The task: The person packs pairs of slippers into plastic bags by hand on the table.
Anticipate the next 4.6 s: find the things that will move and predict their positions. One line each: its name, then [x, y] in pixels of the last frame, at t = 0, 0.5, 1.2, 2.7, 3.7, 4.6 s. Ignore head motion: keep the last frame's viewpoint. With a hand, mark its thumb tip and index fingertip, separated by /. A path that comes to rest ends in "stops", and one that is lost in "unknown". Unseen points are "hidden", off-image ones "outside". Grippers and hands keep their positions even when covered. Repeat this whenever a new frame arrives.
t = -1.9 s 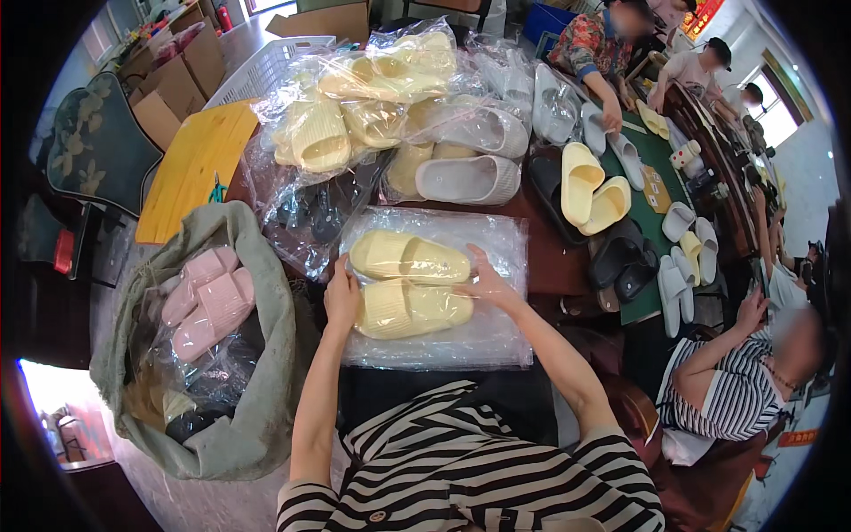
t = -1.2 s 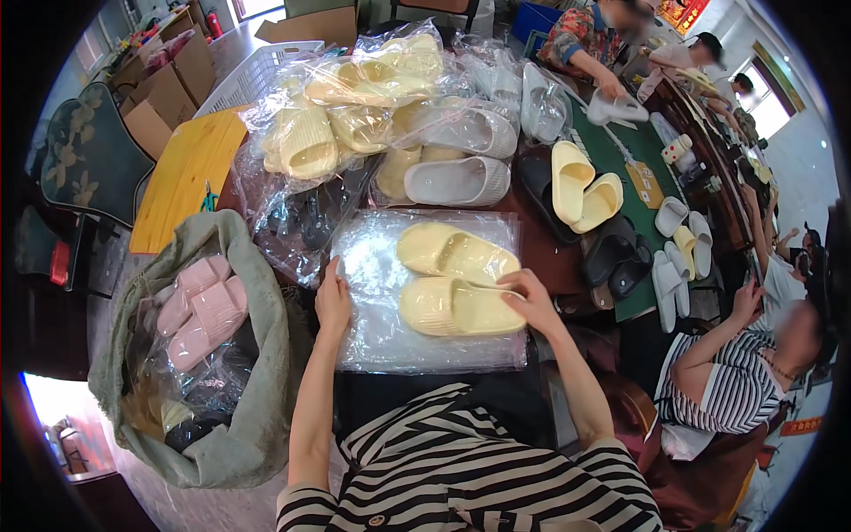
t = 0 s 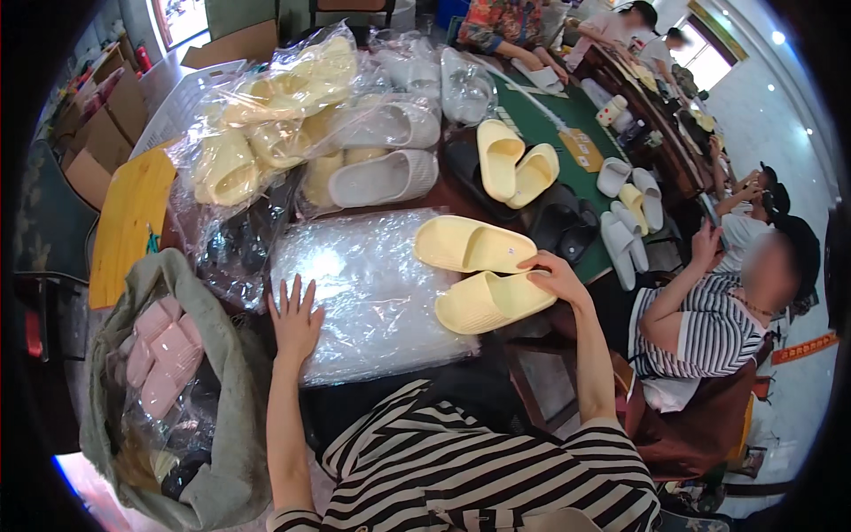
pair of yellow slippers: [484, 273] [548, 179] [523, 159] stops
left hand: [319, 311]/[311, 283] [319, 311]/[310, 282] [321, 309]/[312, 281] [345, 295]/[331, 268] stops
right hand: [531, 278]/[522, 267] [568, 214]/[573, 203] [523, 206]/[535, 189] [339, 367]/[327, 351] [312, 388]/[305, 373] [314, 382]/[309, 369]

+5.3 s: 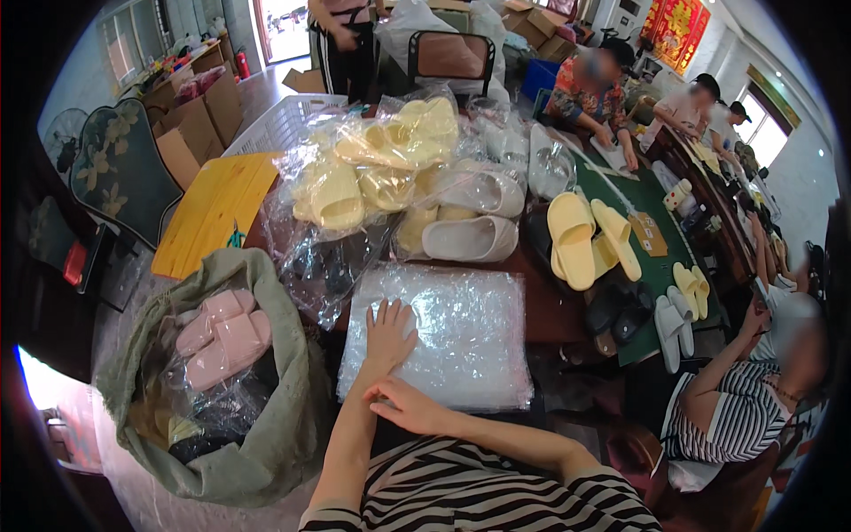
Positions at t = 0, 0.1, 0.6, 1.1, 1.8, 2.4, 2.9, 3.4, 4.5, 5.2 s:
left hand: [413, 335]/[407, 309] [412, 333]/[406, 307] [412, 334]/[404, 308] [358, 342]/[336, 331] [362, 348]/[351, 340] [363, 355]/[348, 338] [407, 337]/[402, 316] stops
right hand: [374, 408]/[367, 395] [374, 399]/[368, 386] [388, 385]/[381, 375] [443, 285]/[443, 263] [442, 297]/[447, 278] [442, 315]/[435, 289] [442, 319]/[438, 294] [445, 319]/[439, 295] [444, 408]/[426, 386] [445, 410]/[426, 389]

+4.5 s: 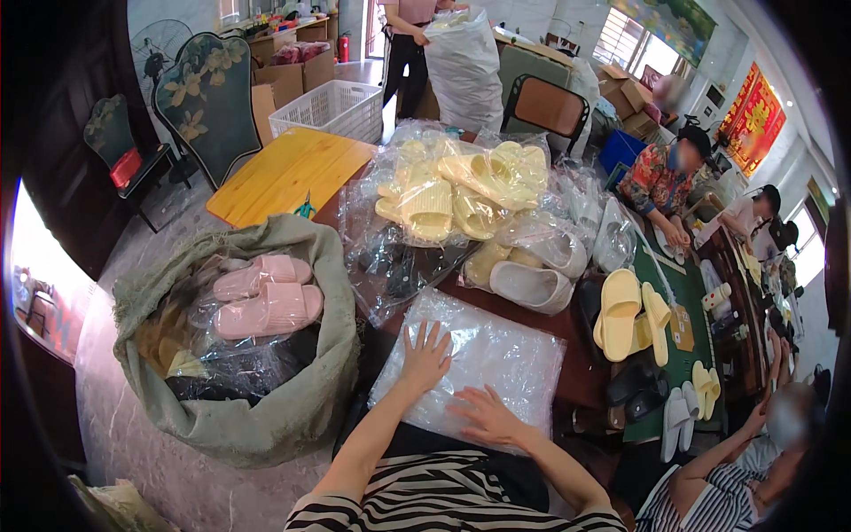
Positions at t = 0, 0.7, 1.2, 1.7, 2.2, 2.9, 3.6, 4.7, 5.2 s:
pair of yellow slippers: [487, 176] [487, 176] [487, 176] [487, 176] [487, 176] [487, 234] [473, 341] [456, 368] [459, 366]
clear plastic bag: [487, 176] [487, 176] [487, 176] [487, 176] [487, 176] [485, 243] [480, 349] [469, 375] [466, 373]
left hand: [450, 360]/[448, 335] [449, 359]/[448, 333] [450, 359]/[450, 335] [450, 361]/[450, 336] [447, 360]/[446, 335] [444, 362]/[445, 332] [403, 309]/[437, 315] [411, 326]/[413, 331] [420, 324]/[424, 328]
right hand: [460, 433]/[449, 408] [459, 435]/[448, 410] [460, 436]/[449, 410] [462, 434]/[452, 410] [514, 241]/[513, 217] [531, 298]/[516, 298] [520, 407]/[506, 414] [530, 408]/[517, 398] [501, 382]/[515, 351]

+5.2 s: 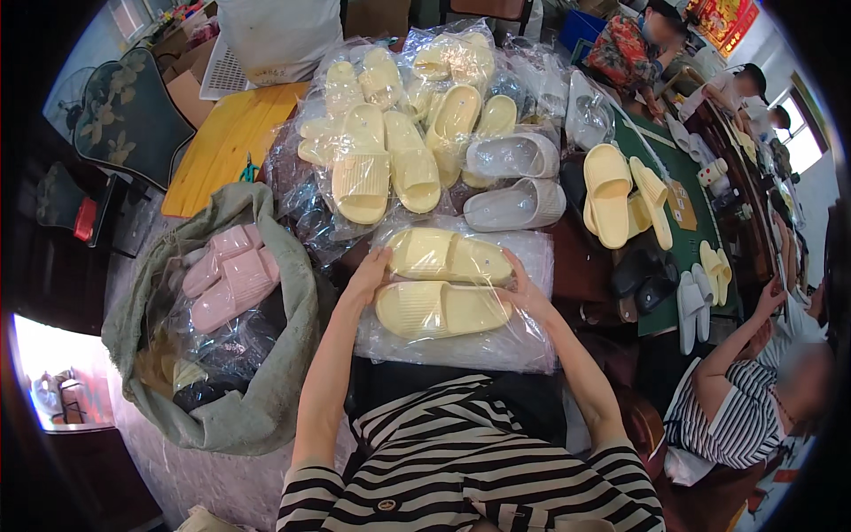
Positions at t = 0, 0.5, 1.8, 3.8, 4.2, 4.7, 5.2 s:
pair of yellow slippers: [445, 282] [456, 279] [484, 286] [503, 302] [505, 309] [621, 277] [498, 302]
left hand: [390, 248]/[397, 251] [396, 256]/[389, 244] [412, 264]/[405, 236] [421, 272]/[415, 244] [420, 278]/[409, 246] [426, 275]/[419, 243] [423, 278]/[418, 244]
right hand: [492, 292]/[500, 254] [500, 294]/[501, 275] [525, 303]/[524, 284] [547, 316]/[547, 305] [547, 322]/[546, 308] [656, 316]/[659, 300] [543, 312]/[542, 296]

